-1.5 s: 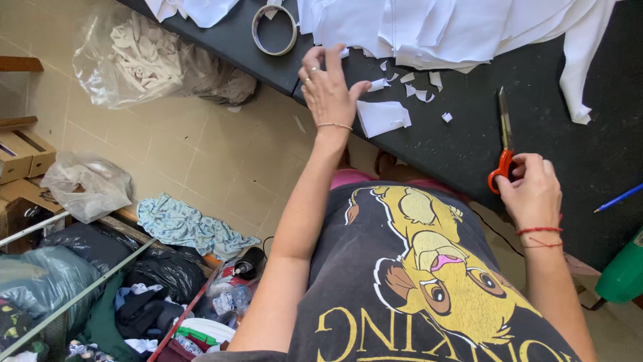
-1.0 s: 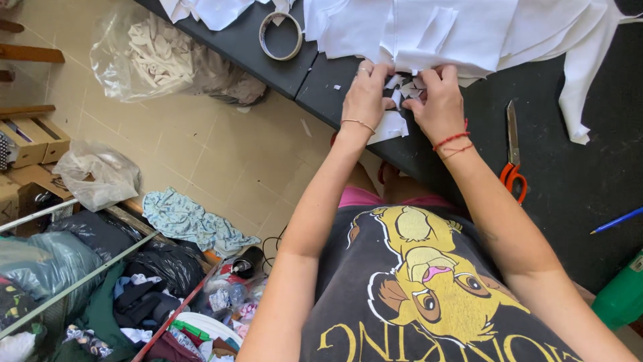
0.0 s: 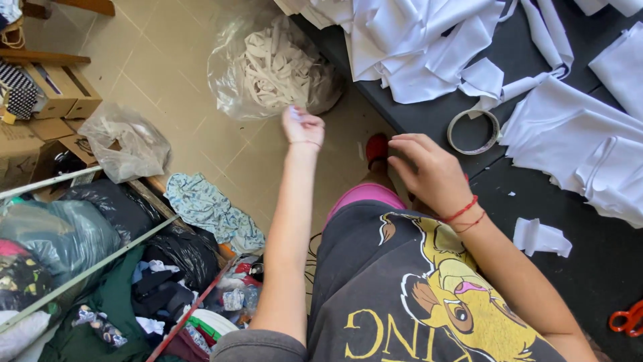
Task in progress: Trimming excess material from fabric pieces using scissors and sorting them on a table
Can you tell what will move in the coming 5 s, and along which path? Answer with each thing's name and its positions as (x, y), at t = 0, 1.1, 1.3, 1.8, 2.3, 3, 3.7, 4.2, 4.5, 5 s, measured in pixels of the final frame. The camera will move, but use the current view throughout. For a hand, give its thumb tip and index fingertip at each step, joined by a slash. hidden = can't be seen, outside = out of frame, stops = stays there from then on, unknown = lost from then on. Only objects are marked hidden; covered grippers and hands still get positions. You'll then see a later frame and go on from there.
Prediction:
red-handled scissors: (631, 318) (631, 318) (631, 318) (631, 318) (642, 314) outside outside (596, 333) (582, 328) (575, 326)
white fabric strip: (464, 45) (484, 23) (527, 65) outside outside outside outside outside outside outside
left hand: (291, 104)/(295, 108) (463, 59)/(452, 58) (482, 85)/(467, 77) (600, 188)/(617, 180) outside (605, 294)/(625, 281) (630, 302)/(611, 301) (622, 316)/(613, 313) (614, 314)/(607, 311) outside/(620, 304)
right hand: (392, 158)/(390, 146) (469, 143)/(466, 133) (555, 136)/(493, 118) outside outside (638, 327)/outside outside (611, 355)/(575, 325) (584, 341)/(565, 324) (564, 343)/(569, 325)

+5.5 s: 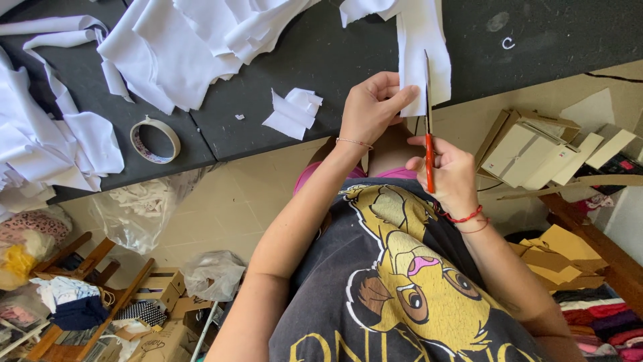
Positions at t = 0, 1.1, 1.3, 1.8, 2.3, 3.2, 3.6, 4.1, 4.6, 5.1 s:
red-handled scissors: (429, 131) (430, 132) (428, 124) (414, 94) (412, 93) (328, 135) (306, 179) (265, 187) (284, 156) (317, 127)
white fabric strip: (424, 58) (410, 56) (403, 56) (387, 56) (378, 58) (366, 37) stops
small white fabric rectangle: hidden hidden hidden hidden hidden (265, 100) (249, 82) (254, 84) (274, 83) (312, 69)
left hand: (415, 91)/(408, 84) (395, 80)/(394, 77) (383, 88)/(381, 87) (368, 102)/(372, 101) (361, 105)/(362, 110) (252, 102)/(253, 90) (237, 89)/(247, 62) (246, 87)/(254, 64) (267, 83)/(262, 61) (319, 70)/(308, 51)
right hand: (401, 160)/(409, 141) (449, 152)/(415, 143) (450, 145)/(422, 142) (443, 114)/(424, 112) (448, 125)/(427, 105) (386, 154)/(366, 132) (374, 185)/(339, 177) (345, 184)/(325, 158) (352, 169)/(337, 126) (377, 135)/(368, 101)

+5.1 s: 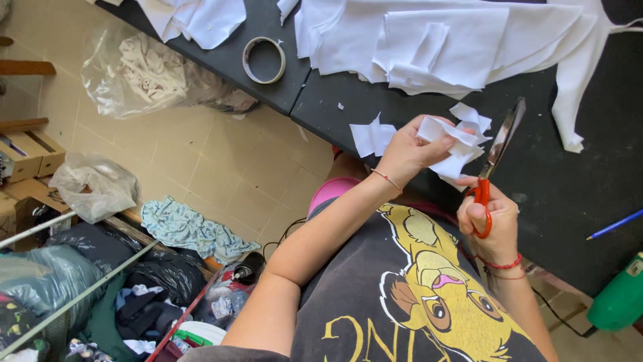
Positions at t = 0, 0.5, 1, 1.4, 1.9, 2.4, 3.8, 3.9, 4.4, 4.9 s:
red-handled scissors: (485, 175) (488, 144) (521, 178) (519, 178) (515, 161) stops
small white fabric rectangle: (444, 134) (323, 48) (413, 33) (426, 40) (426, 40) hidden hidden hidden hidden hidden
long stack of white fabric panels: (432, 45) (432, 45) (432, 45) (432, 45) (432, 45) (439, 15) outside outside outside outside
left hand: (458, 140)/(452, 123) (330, 65)/(316, 17) (409, 33)/(419, 1) (396, 31)/(390, 29) (384, 112)/(380, 108) (349, 29)/outside outside outside outside outside
right hand: (468, 203)/(459, 179) (464, 170)/(472, 154) (497, 199)/(505, 207) (496, 203)/(518, 190) (402, 112)/(402, 96) (402, 63)/(408, 45) (543, 77)/(587, 54) (537, 70)/(583, 44) (509, 61)/(541, 42) (460, 29)/outside

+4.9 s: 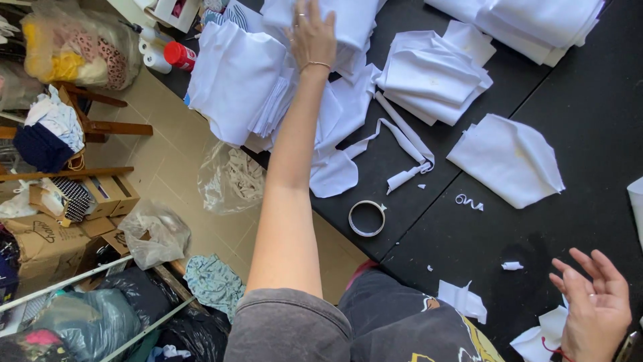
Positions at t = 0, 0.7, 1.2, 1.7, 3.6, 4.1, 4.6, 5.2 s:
folded white fabric piece: (332, 22) (340, 16) (528, 248) (534, 242) (448, 213) stops
folded white fabric piece: hidden hidden (325, 39) (325, 39) (325, 39) (342, 45) (376, 55) (356, 60)
left hand: (333, 15)/outside (341, 23)/outside (468, 245)/(488, 263) (481, 235)/(495, 216) unknown
right hand: (568, 271)/(594, 254) (555, 272)/(568, 253) (547, 251)/(541, 225) (569, 268)/(565, 230) (501, 241)/(509, 229) (501, 247)/(507, 235) (507, 249)/(524, 235) (416, 115)/(426, 82)

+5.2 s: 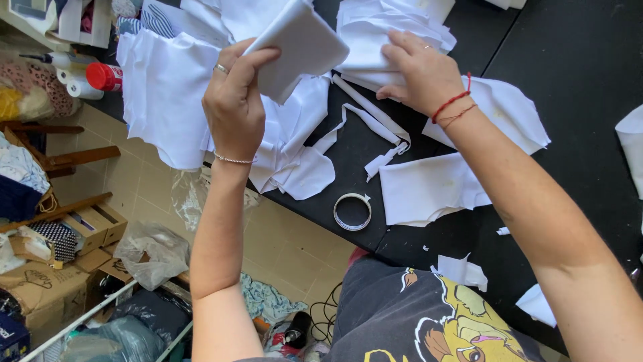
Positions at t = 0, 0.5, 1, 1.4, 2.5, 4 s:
folded white fabric piece: (299, 48) (290, 41) (314, 27) (387, 25) (586, 148) hidden
bundle of white fabric panels: (387, 40) (394, 34) (401, 27) (612, 47) outside outside
left hand: (248, 71)/(275, 51) (237, 61)/(264, 38) (255, 43)/(282, 20) (372, 64)/(381, 60) outside/(642, 328) (591, 322)/(614, 336)

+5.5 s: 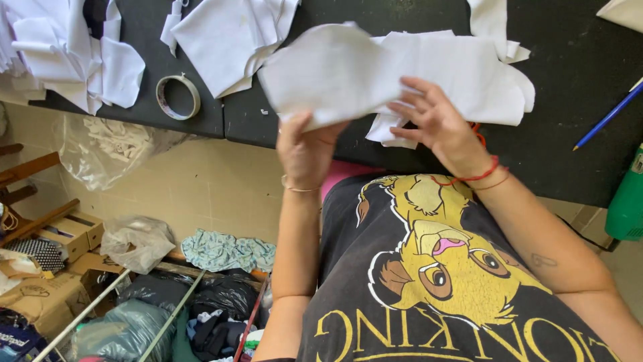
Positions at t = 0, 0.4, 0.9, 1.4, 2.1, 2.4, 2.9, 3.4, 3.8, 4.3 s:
red-handled scissors: (476, 133) (476, 133) (476, 133) (476, 133) (476, 133) (471, 125) (465, 128) (474, 147) (448, 170) (401, 160)
white fabric strip: (390, 129) (390, 129) (390, 129) (390, 129) (390, 129) (390, 129) (399, 113) (400, 123) (382, 147) (374, 163)
bundle of white fabric panels: (452, 78) (406, 84) (419, 80) (412, 73) (438, 37) (429, 42) stops
curved white fabric panel: (337, 75) (427, 78) (440, 78) (412, 71) (426, 30) (421, 38) stops
left hand: (307, 115)/(300, 86) (332, 94)/(315, 67) (374, 60)/(361, 64) (318, 73)/(305, 63) (309, 39)/(296, 26) (314, 119)/(306, 120) (386, 121)/(380, 116) (397, 131)/(397, 126) (376, 153)/(377, 150) (370, 167)/(368, 168)
right hand: (418, 119)/(399, 85) (472, 113)/(492, 76) (511, 108)/(498, 101) (495, 94)/(490, 90) (537, 59)/(561, 44) (459, 150)/(484, 126) (452, 156)/(480, 123) (480, 171)/(485, 148) (459, 190)/(468, 183) (424, 174)/(418, 166)

